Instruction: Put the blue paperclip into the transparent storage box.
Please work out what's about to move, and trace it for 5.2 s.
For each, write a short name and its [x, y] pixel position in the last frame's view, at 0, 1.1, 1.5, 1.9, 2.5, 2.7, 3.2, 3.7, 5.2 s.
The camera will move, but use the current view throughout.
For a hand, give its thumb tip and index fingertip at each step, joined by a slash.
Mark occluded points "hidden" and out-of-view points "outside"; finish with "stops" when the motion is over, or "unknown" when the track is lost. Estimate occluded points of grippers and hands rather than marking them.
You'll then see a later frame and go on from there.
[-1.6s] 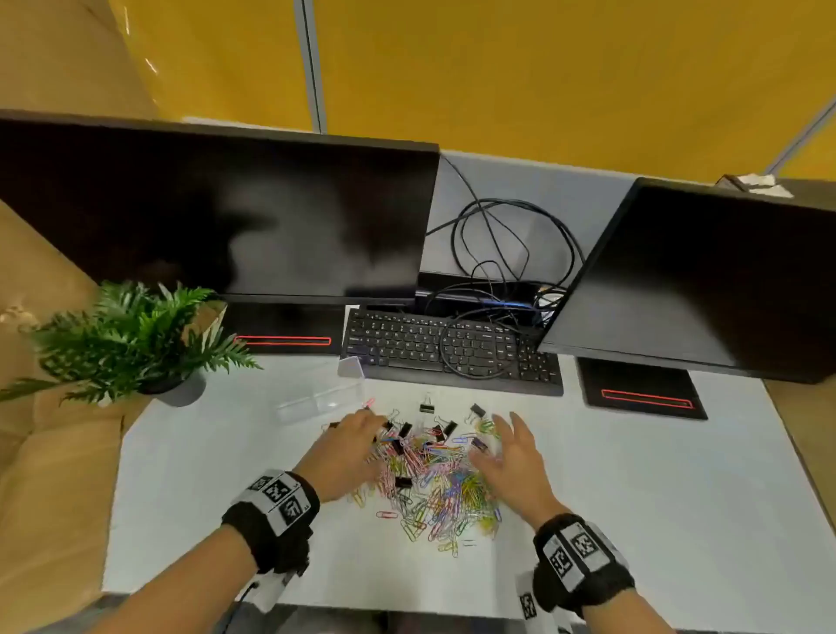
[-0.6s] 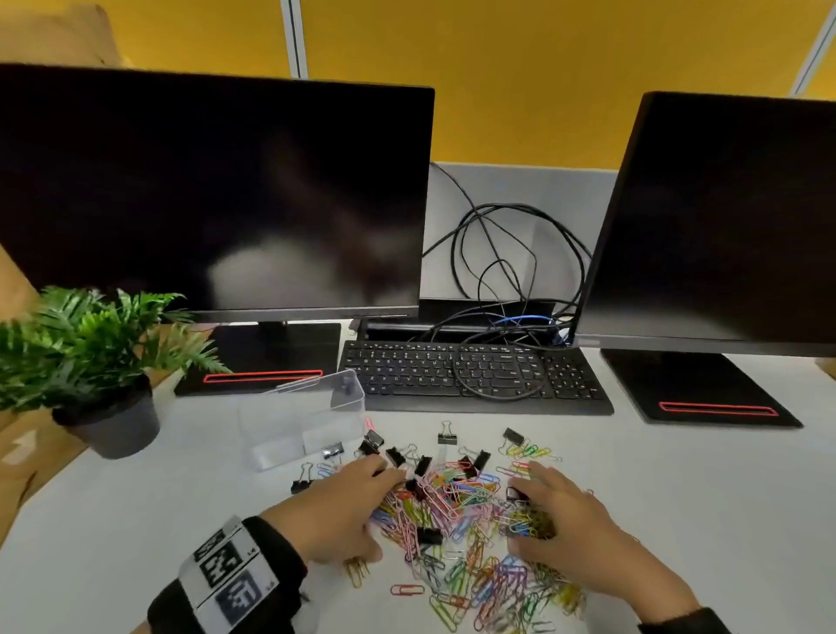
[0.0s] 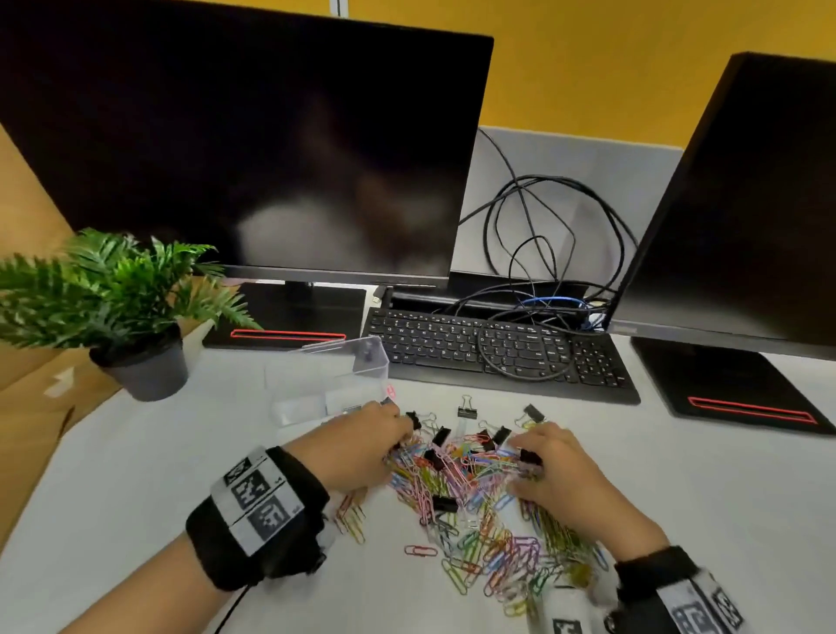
transparent storage box: [329, 382] [341, 388] stops
bunch of blue and orange paperclips: hidden hidden hidden hidden hidden [466, 448] [469, 417] [448, 374] [379, 400]
left hand: [391, 467]/[412, 437] [312, 413]/[285, 356] [397, 490]/[412, 456] [390, 462]/[398, 455] [390, 473]/[400, 455] [390, 473]/[399, 454] [367, 400]/[362, 383] [332, 402]/[295, 340] [326, 401]/[313, 373]
right hand: [504, 485]/[502, 438] [473, 466]/[457, 432] [463, 482]/[461, 446] [471, 451]/[466, 450] [455, 460]/[464, 451] [461, 451]/[475, 453] [467, 429]/[477, 426] [444, 389]/[455, 390] [516, 413]/[509, 387]

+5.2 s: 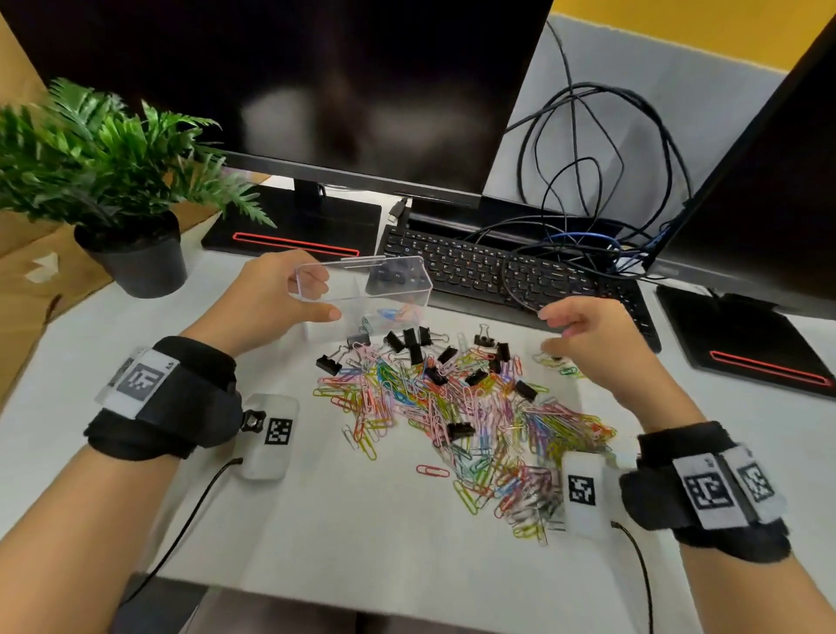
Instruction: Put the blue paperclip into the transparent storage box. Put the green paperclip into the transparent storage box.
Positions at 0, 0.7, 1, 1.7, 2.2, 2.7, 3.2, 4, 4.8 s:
bunch of green and yellow paperclips: hidden hidden hidden [545, 391] [531, 360] [451, 276] [415, 266] [402, 322] [402, 322]
left hand: [342, 312]/[329, 281] [341, 316]/[329, 285] [341, 318]/[330, 287] [337, 333]/[314, 285] [339, 323]/[324, 299] [336, 323]/[325, 302] [337, 327]/[318, 288] [340, 430]/[346, 375] [331, 316]/[306, 272]
right hand: [543, 344]/[539, 317] [528, 404]/[521, 362] [619, 470]/[626, 424] [555, 395]/[554, 396] [538, 356]/[538, 346] [456, 267]/[457, 255] [421, 266]/[419, 256] [465, 404]/[469, 368] [458, 385]/[462, 367]

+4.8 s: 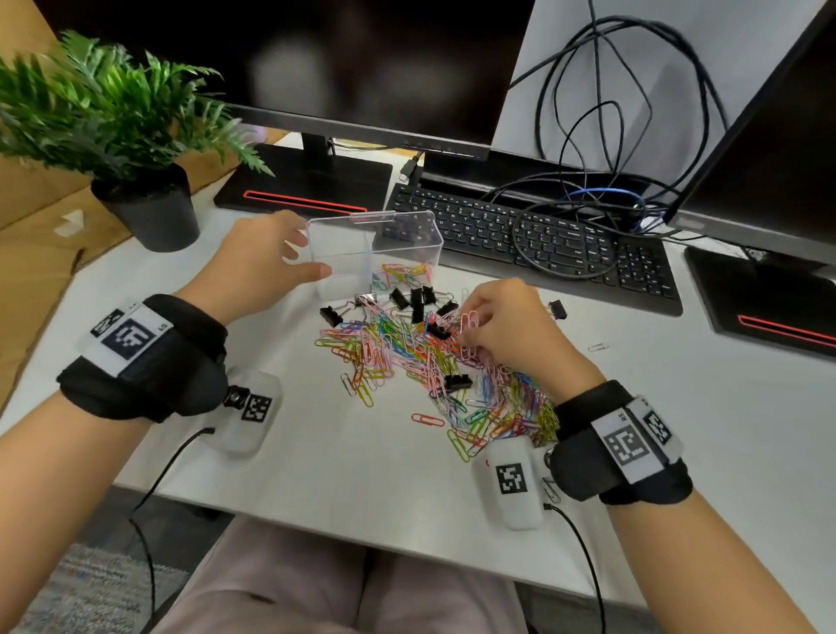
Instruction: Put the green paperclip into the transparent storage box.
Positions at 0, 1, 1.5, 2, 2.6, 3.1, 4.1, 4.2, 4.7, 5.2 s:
pink paperclip: [466, 322] [412, 215] hidden hidden hidden hidden hidden hidden hidden hidden
bunch of green, yellow and blue paperclips: hidden hidden hidden hidden [404, 319] [408, 220] [397, 273] stops
left hand: [331, 268]/[308, 225] [335, 267]/[324, 237] [336, 266]/[324, 237] [334, 266]/[324, 235] [335, 266]/[320, 231] [341, 252]/[315, 199] [355, 268]/[334, 204] [391, 286]/[381, 229] [535, 455]/[559, 403] [537, 414]/[557, 388]
right hand: [457, 339]/[462, 321] [413, 219]/[412, 203] [387, 340]/[386, 314] [407, 337]/[395, 318] [415, 322]/[402, 322] [420, 215]/[414, 202] [497, 253]/[491, 237] [534, 284]/[529, 265] [666, 435]/[665, 412] [592, 410]/[580, 403]

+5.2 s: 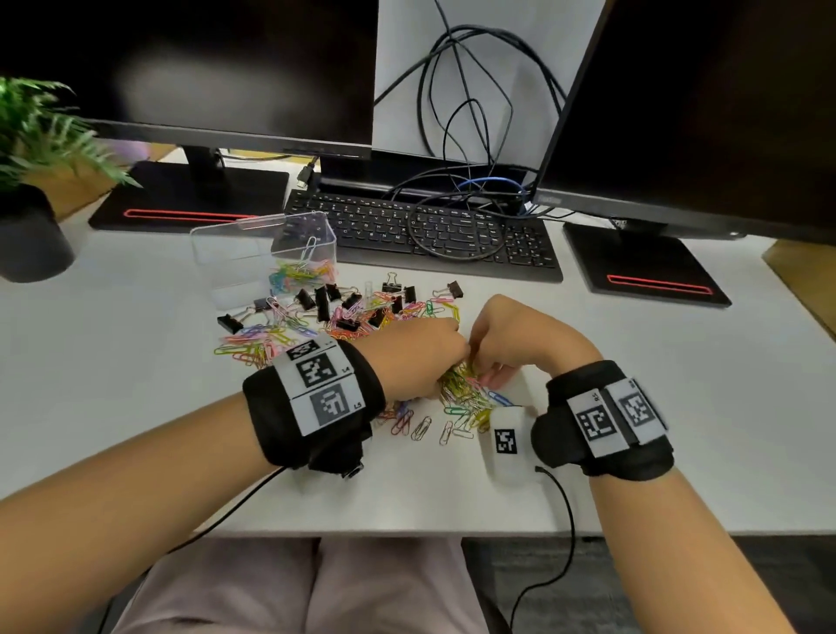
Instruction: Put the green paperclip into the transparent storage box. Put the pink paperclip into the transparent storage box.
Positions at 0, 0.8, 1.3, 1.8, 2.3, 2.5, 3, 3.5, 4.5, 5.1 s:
yellow paperclip: hidden [413, 321] [406, 307] [377, 271] [293, 224] [297, 224] hidden hidden hidden hidden
light blue paperclip: hidden hidden hidden hidden hidden hidden hidden [396, 330] [376, 243] [296, 231]
left hand: [439, 384]/[456, 359] [416, 307]/[406, 302] [415, 326]/[411, 283] [254, 231]/[199, 171] [234, 296]/[218, 266] [235, 299]/[224, 277] stops
right hand: [487, 372]/[478, 368] [422, 344]/[419, 323] [409, 317]/[404, 312] [390, 272]/[387, 264] [311, 217]/[309, 207] [311, 228]/[309, 219] [367, 333]/[386, 303] [393, 342]/[392, 328] [373, 249]/[375, 231] [297, 216]/[291, 206]

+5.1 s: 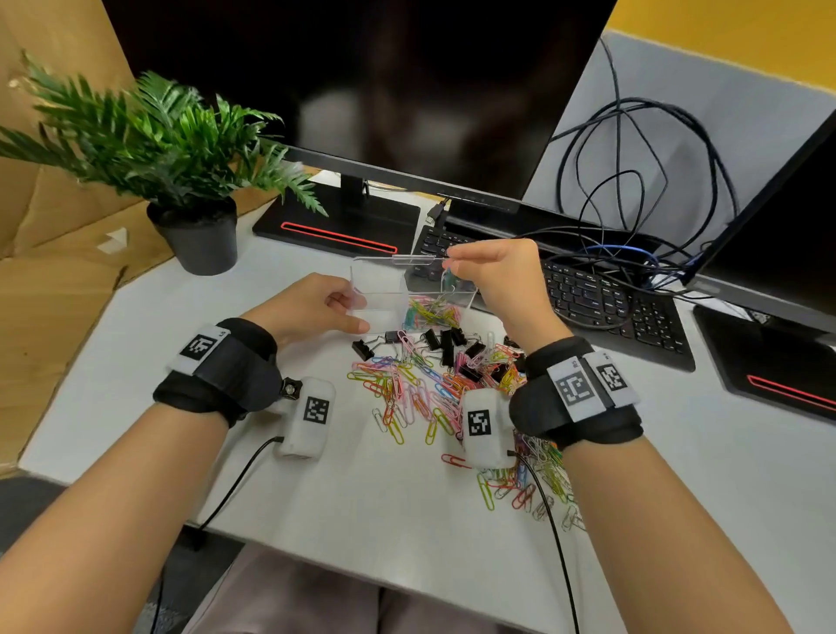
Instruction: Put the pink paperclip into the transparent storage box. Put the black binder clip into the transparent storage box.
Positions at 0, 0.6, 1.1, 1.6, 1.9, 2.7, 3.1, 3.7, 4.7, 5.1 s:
black binder clip: hidden hidden [476, 347] [467, 340] [459, 338] [371, 317] stops
black binder clip: hidden hidden hidden hidden hidden hidden [457, 337] [446, 338] [387, 321] [387, 321]
left hand: [369, 324]/[365, 302] [369, 322]/[363, 301] [369, 323]/[365, 302] [369, 323]/[365, 301] [369, 323]/[365, 301] [370, 329]/[362, 307] [345, 353]/[334, 309] [370, 323]/[357, 300] stops
right hand: [453, 263]/[449, 252] [466, 358]/[483, 343] [471, 369]/[481, 349] [462, 361]/[462, 342] [475, 336]/[474, 338] [452, 267]/[439, 264] [464, 342]/[468, 332] [455, 344]/[459, 348] [406, 253]/[397, 255] [452, 343]/[456, 342]

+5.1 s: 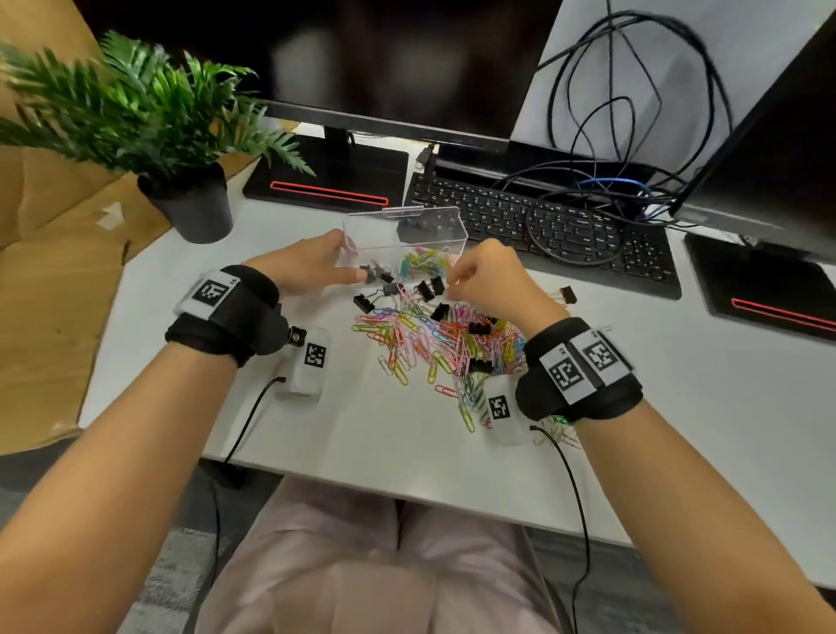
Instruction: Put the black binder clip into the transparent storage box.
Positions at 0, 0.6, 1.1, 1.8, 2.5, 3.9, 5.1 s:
transparent storage box: [405, 244] [404, 244] [388, 250] [405, 248] stops
black binder clip: [440, 312] [434, 288] [382, 219] [372, 257] stops
black binder clip: hidden hidden hidden [507, 285] [492, 250] [387, 272] [387, 272]
black binder clip: [568, 294] [568, 294] [568, 294] hidden hidden hidden [417, 210]
right hand: [446, 290]/[450, 290] [434, 299]/[441, 295] [381, 212]/[372, 210] [518, 280]/[529, 269] [495, 254]/[501, 260] [564, 291]/[574, 280] [419, 220]/[411, 222]

